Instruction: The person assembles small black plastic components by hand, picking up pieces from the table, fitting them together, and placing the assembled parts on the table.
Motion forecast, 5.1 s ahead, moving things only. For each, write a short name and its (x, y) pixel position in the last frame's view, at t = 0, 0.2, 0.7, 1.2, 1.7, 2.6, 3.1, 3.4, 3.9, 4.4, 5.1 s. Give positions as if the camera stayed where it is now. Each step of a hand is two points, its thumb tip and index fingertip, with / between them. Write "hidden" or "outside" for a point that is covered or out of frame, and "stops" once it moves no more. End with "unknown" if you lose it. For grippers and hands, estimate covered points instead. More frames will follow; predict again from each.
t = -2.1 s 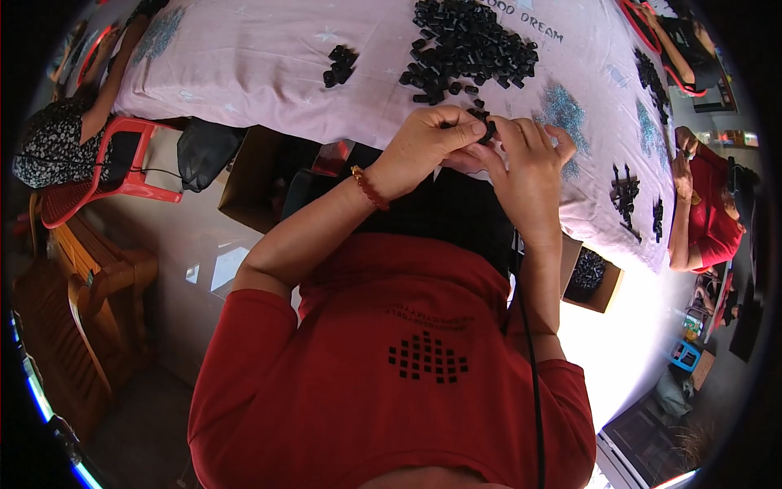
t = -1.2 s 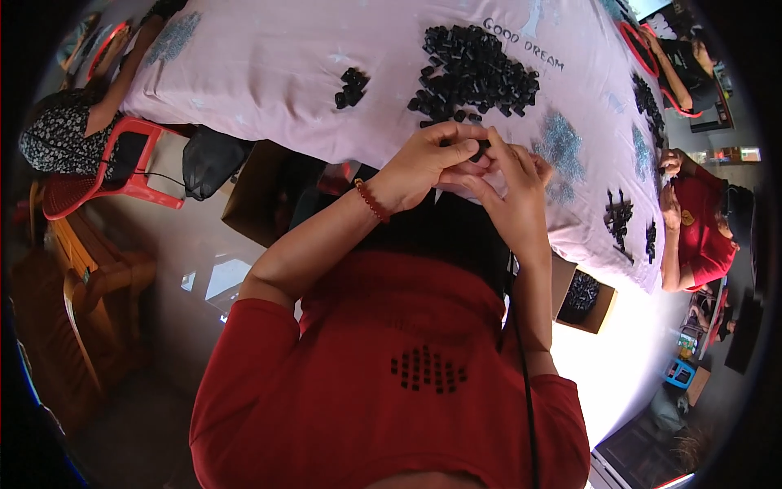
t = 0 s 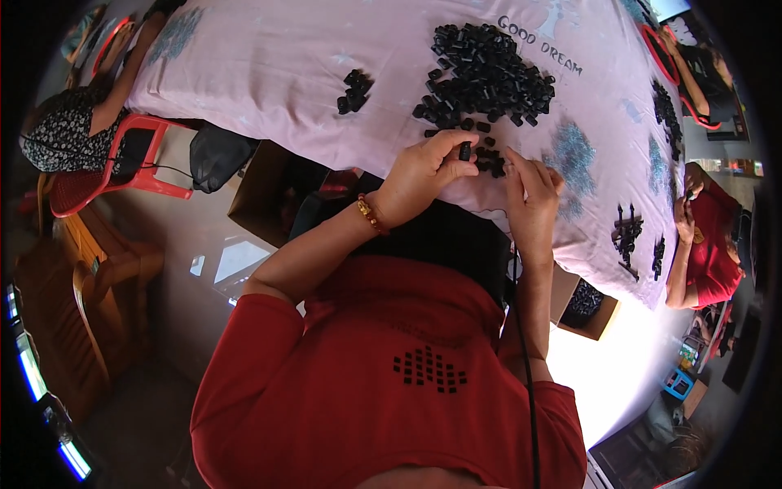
small black plastic component: (464, 150) (458, 146) (455, 138) (441, 119) (352, 76) hidden hidden hidden hidden hidden hidden
left hand: (468, 168)/(473, 139) (464, 164)/(468, 135) (465, 158)/(464, 129) (453, 135)/(449, 108) (354, 80)/(351, 65) (374, 82)/(365, 59) (424, 109)/(427, 80) (454, 146)/(468, 122) (459, 155)/(468, 127) stops
right hand: (510, 171)/(508, 153) (511, 171)/(507, 153) (508, 171)/(504, 154) (508, 171)/(505, 155) (510, 171)/(506, 152) (507, 173)/(501, 154) (513, 168)/(508, 149) (515, 168)/(511, 148) (531, 164)/(530, 146) (556, 159)/(555, 145) (529, 155)/(528, 148)

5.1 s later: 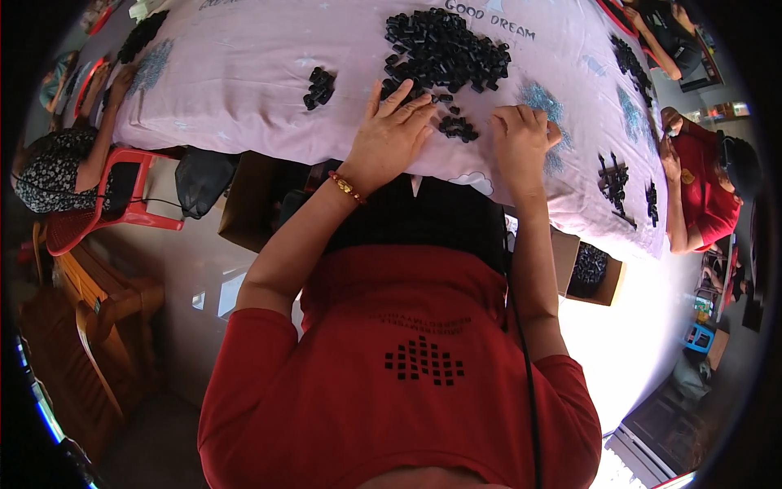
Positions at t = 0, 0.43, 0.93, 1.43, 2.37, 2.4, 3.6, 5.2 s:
right hand: (498, 121)/(496, 114) (535, 138)/(517, 129) (529, 138)/(509, 119) (523, 137)/(503, 113) (527, 138)/(505, 116) (526, 139)/(505, 117) (518, 139)/(500, 119) (506, 120)/(488, 98)

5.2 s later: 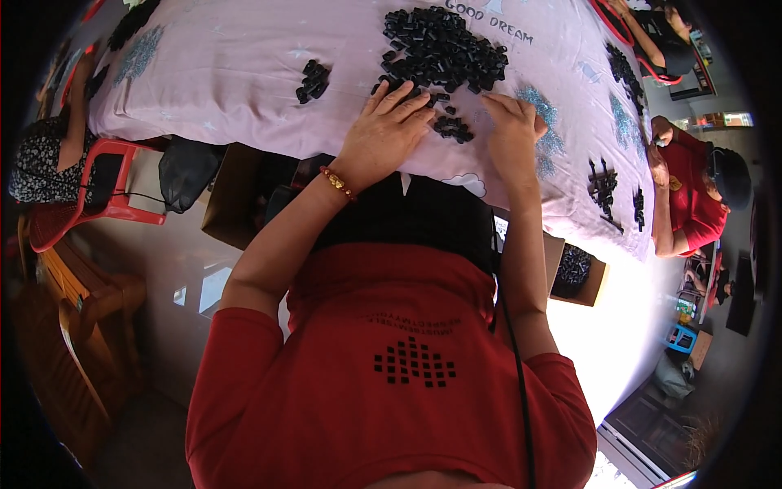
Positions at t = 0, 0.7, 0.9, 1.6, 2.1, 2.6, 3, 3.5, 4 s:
right hand: (501, 122)/(484, 100) (523, 132)/(502, 112) (526, 134)/(510, 114) (523, 136)/(505, 113) (519, 132)/(505, 111) (515, 133)/(500, 109) (513, 135)/(498, 111) (512, 136)/(496, 119) (525, 130)/(514, 109)

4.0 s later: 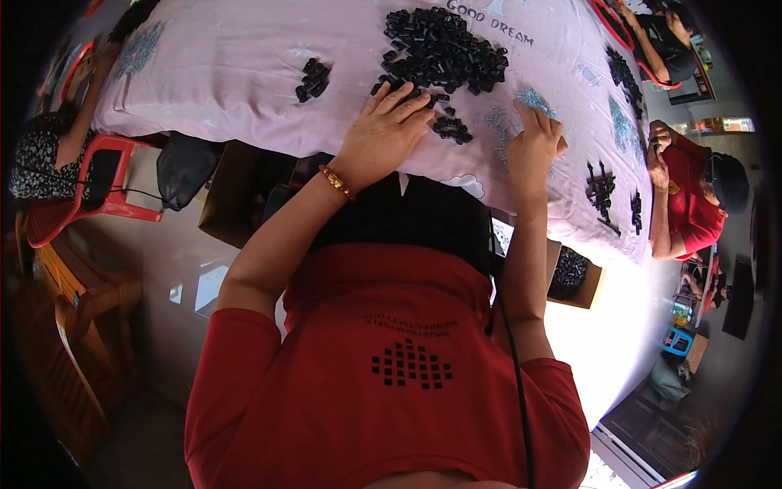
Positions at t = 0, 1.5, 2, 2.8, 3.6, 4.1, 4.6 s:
right hand: (524, 132)/(514, 110) (512, 140)/(496, 119) (511, 137)/(495, 117) (514, 135)/(498, 112) (511, 140)/(493, 123) (514, 141)/(498, 123) (518, 142)/(500, 129)

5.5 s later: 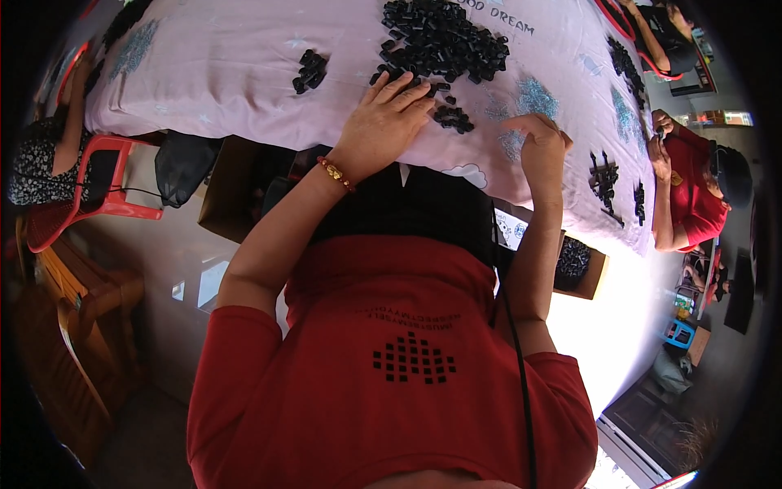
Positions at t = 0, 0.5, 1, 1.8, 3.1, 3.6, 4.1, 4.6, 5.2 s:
right hand: (528, 133)/(508, 128) (525, 130)/(506, 120) (531, 133)/(511, 123) (531, 134)/(514, 127) (498, 124)/(502, 125) (521, 111)/(522, 108) (514, 110)/(511, 103) (509, 113)/(508, 106) (501, 120)/(501, 112)

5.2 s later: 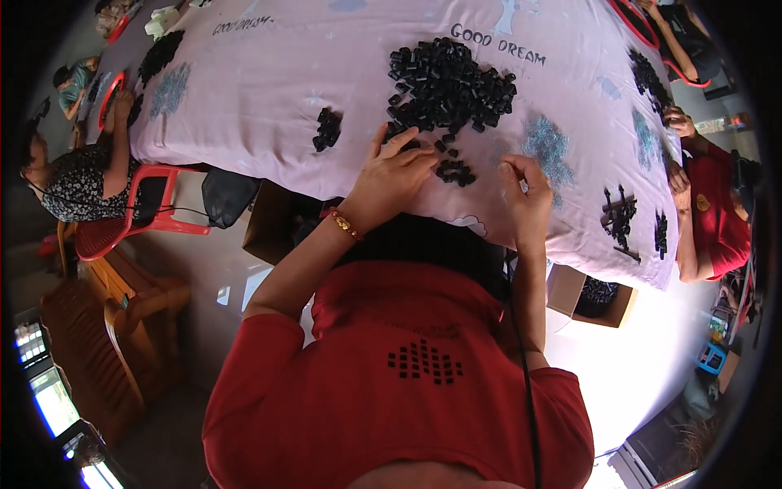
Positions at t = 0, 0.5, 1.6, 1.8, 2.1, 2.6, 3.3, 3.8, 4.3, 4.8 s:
tiny metal spring: (501, 160) (507, 162) (491, 159) (486, 162) (464, 170) (459, 176) (460, 177) (462, 176) hidden hidden
left hand: (427, 175)/(435, 161) (451, 146)/(454, 139) (434, 158)/(439, 143) (444, 187)/(450, 169) (448, 194)/(451, 186) (444, 191)/(450, 184) (442, 185)/(450, 178) (442, 191)/(451, 180) (446, 193)/(456, 182) (445, 196)/(453, 189)
right hand: (504, 166)/(505, 158) (512, 171)/(512, 161) (495, 165)/(497, 160) (485, 173)/(486, 166) (468, 179)/(467, 171) (468, 183)/(466, 173) (466, 185)/(464, 178) (468, 184)/(467, 174) (461, 190)/(461, 178) (460, 193)/(457, 183)

